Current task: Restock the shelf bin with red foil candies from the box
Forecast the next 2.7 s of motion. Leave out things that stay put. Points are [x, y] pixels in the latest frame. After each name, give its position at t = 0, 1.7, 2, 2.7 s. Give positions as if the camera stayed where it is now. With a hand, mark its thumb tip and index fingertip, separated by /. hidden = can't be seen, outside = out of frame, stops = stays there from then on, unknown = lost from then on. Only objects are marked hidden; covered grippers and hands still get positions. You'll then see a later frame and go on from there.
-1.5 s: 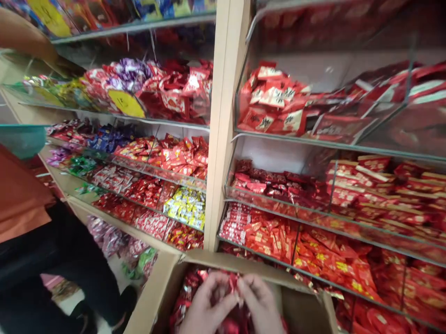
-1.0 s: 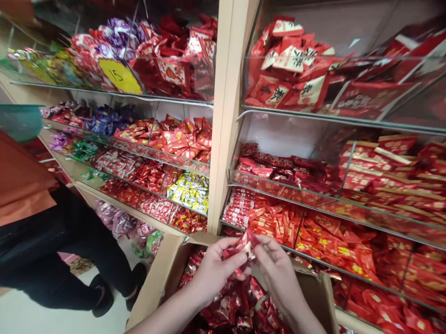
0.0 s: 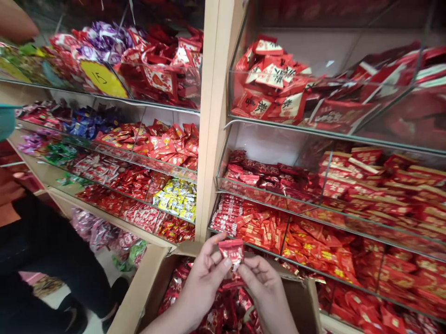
red foil candy: [232, 255] [245, 171] hidden hidden
red foil candy: hidden hidden [213, 277] [235, 257]
right hand: [240, 266]/[239, 266] [250, 175]/[249, 178] [222, 282]/[219, 266] [251, 267]/[245, 260]

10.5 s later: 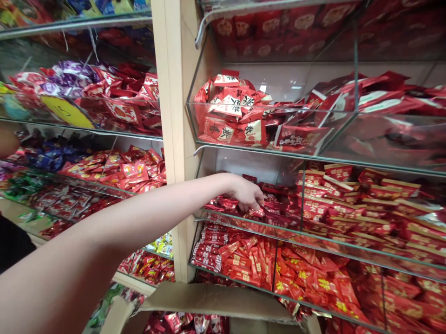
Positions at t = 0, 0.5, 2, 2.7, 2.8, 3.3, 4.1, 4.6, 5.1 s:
red foil candy: hidden hidden [248, 181] [245, 180] [244, 181] [242, 181] [237, 181] [246, 181] hidden
left hand: [259, 212]/[261, 213] [251, 207]/[253, 211] [254, 214]/[250, 208] [254, 215]/[252, 206] [254, 215]/[252, 206] [255, 218]/[249, 205] [252, 216]/[244, 212] [251, 216]/[246, 210] [252, 217]/[247, 210]

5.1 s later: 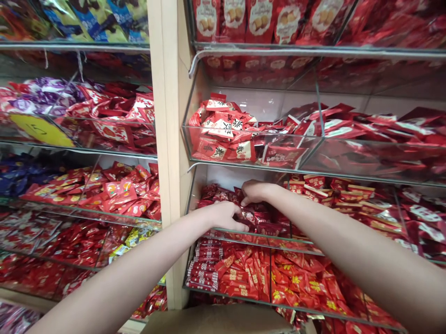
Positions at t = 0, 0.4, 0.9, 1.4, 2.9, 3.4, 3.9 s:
left hand: [248, 230]/[242, 222] [244, 230]/[248, 206] [245, 232]/[249, 211] [245, 232]/[246, 207] [245, 233]/[247, 214] [247, 233]/[248, 205] [247, 233]/[249, 207]
right hand: [244, 207]/[247, 199] [245, 202]/[242, 197] [244, 208]/[239, 195] unknown

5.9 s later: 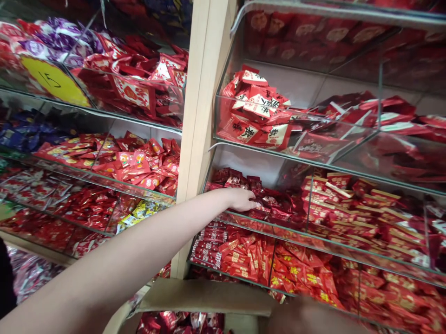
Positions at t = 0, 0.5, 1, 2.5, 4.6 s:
red foil candy: hidden hidden [268, 320] [286, 268] [243, 201]
left hand: [260, 206]/[256, 199] [257, 205]/[255, 197] [259, 204]/[257, 200] [254, 231]/[262, 229] [239, 207]/[234, 205]

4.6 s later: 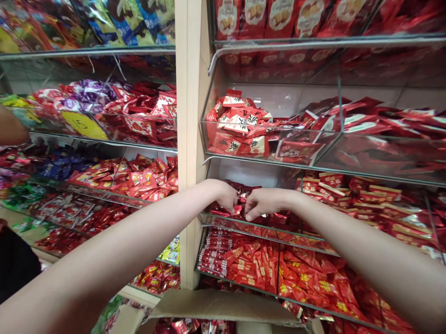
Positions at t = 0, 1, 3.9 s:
left hand: [237, 214]/[233, 213] [239, 213]/[239, 215] outside/[256, 321]
right hand: [248, 219]/[248, 217] [255, 220]/[254, 218] outside

